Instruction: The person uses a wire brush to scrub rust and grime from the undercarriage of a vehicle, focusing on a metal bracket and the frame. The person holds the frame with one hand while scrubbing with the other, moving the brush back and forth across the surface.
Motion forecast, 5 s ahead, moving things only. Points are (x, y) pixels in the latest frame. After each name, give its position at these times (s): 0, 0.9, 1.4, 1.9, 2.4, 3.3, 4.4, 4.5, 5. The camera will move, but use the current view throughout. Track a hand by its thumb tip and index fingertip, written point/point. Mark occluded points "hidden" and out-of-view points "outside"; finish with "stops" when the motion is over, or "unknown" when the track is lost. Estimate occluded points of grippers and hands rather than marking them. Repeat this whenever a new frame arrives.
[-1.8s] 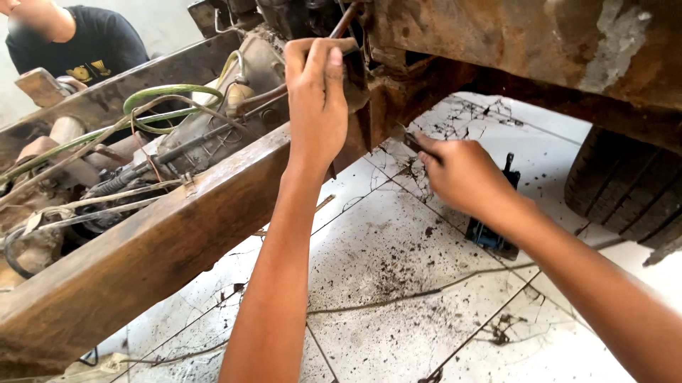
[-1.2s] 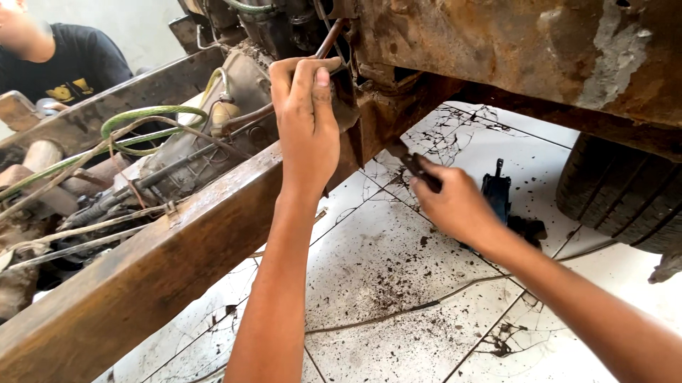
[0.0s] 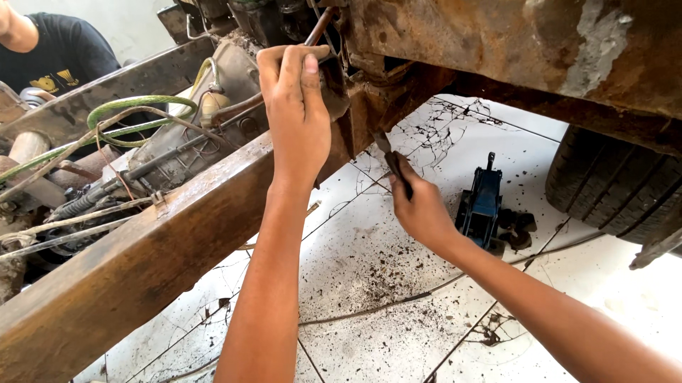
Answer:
metal scraper with dark wooden handle: (393, 163) (393, 166) (396, 154) (398, 140) (402, 165) (404, 152) (380, 185) (373, 173) (379, 186)
left hand: (307, 56)/(323, 52) (309, 57)/(324, 54) (309, 57)/(322, 57) (307, 66)/(318, 69) (305, 60)/(315, 68) stops
right hand: (391, 183)/(396, 154) (393, 168)/(388, 179) (390, 165)/(387, 156) (396, 151)/(400, 128) (402, 171)/(405, 147) (403, 168)/(406, 144) (386, 199)/(381, 178) (378, 187)/(373, 167) (385, 203)/(382, 180)

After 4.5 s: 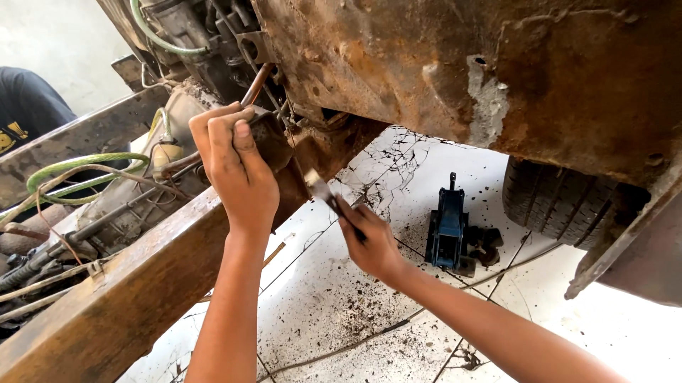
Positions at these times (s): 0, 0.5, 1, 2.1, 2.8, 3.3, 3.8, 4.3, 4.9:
metal scraper with dark wooden handle: (335, 204) (342, 217) (340, 209) (345, 203) (345, 186) (323, 234) (323, 206) (326, 213) (316, 210)
left hand: (239, 118)/(250, 123) (238, 120)/(250, 120) (236, 121)/(252, 124) (238, 118)/(249, 118) (235, 118)/(250, 115) (232, 126)/(257, 111) (231, 128)/(253, 111) (228, 126)/(253, 110) (243, 131)/(250, 110)
right hand: (340, 218)/(334, 199) (348, 233)/(344, 211) (348, 233)/(343, 199) (341, 227)/(345, 196) (375, 219)/(353, 177) (337, 255)/(325, 227) (324, 229)/(324, 191) (326, 240)/(326, 211) (321, 229)/(316, 201)

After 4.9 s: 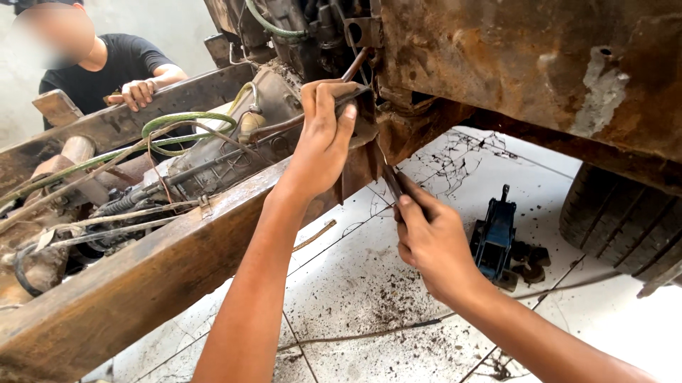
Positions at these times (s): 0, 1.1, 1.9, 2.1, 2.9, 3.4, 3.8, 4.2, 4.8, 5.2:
metal scraper with dark wooden handle: (392, 183) (392, 172) (392, 161) (394, 172) (360, 142) (295, 102) (258, 47) (249, 61) (251, 51) (278, 102)
left hand: (348, 100)/(353, 85) (345, 102)/(352, 83) (337, 99)/(351, 82) (337, 99)/(354, 85) (297, 124)/(305, 111) (324, 140)/(340, 128) (294, 150)/(290, 158) (296, 149)/(299, 173) (291, 150)/(295, 174) (292, 154)/(295, 173)
right hand: (398, 199)/(390, 176) (400, 192)/(389, 185) (403, 177)/(389, 172) (403, 187)/(387, 181) (393, 149)/(384, 132) (250, 51)/(246, 35) (227, 35)/(250, 82) (217, 46)/(252, 87) (226, 34)/(252, 67) (262, 45)/(267, 38)

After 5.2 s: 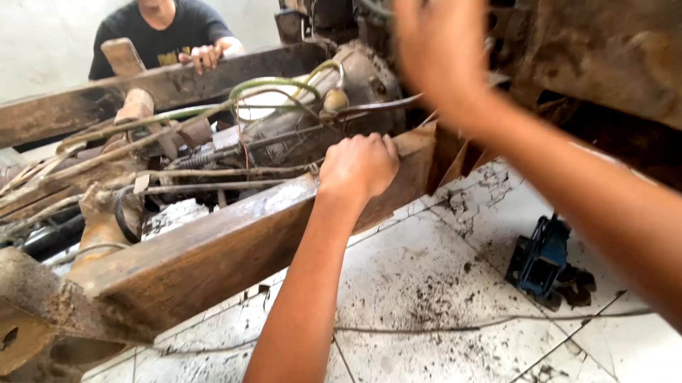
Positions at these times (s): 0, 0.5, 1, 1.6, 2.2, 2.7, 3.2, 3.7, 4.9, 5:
metal scraper with dark wooden handle: (435, 76) (475, 163) (539, 278) (457, 273) (473, 275) (468, 276) (436, 239) (434, 204) (436, 240) (468, 257)
left hand: (387, 139)/(376, 160) (409, 145)/(407, 133) (470, 192)/(447, 206) (479, 220)/(460, 218) (492, 241)/(483, 231) (501, 239)/(484, 228) (401, 145)/(399, 144) (389, 152)/(369, 150) (406, 204)/(367, 158) (408, 204)/(368, 155)
right hand: (413, 11)/(411, 4) (548, 123)/(526, 131) (672, 311)/(616, 293) (462, 297)/(456, 273) (452, 288)/(442, 262) (451, 293)/(434, 268) (431, 269)/(423, 250) (433, 224)/(421, 210) (443, 262)/(435, 250) (473, 278)/(454, 277)

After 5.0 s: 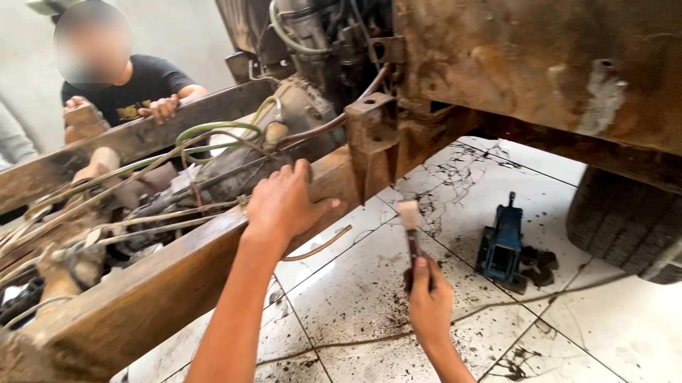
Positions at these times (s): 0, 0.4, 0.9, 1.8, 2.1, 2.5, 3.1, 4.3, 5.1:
metal scraper with dark wooden handle: (413, 245) (428, 179) (443, 167) (459, 158) (465, 149) (459, 179) (604, 201) (552, 183) (514, 144)
right hand: (418, 262)/(406, 265) (430, 185)/(416, 189) (444, 175)/(433, 167) (440, 192)/(435, 191) (438, 188)/(438, 190) (458, 168)/(447, 182) (597, 209)/(616, 210) (549, 193)/(552, 186) (509, 149)/(511, 141)

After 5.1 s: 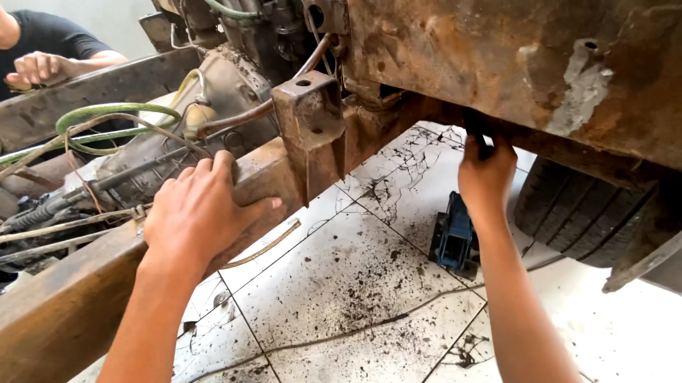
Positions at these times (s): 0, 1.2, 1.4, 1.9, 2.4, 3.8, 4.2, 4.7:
metal scraper with dark wooden handle: (476, 133) (370, 199) (373, 205) (396, 190) (445, 191) (488, 167) (446, 199) (523, 154)
left hand: (283, 214)/(221, 165) (286, 207)/(223, 160) (288, 210)/(225, 158) (322, 198)/(265, 132) (323, 195)/(265, 133) (325, 197)/(266, 147) (327, 195)/(268, 152) (325, 191)/(267, 156)
right hand: (471, 139)/(473, 130) (373, 216)/(370, 202) (376, 225)/(376, 205) (397, 201)/(396, 189) (443, 217)/(436, 215) (484, 182)/(497, 158) (446, 232)/(451, 203) (523, 206)/(544, 149)

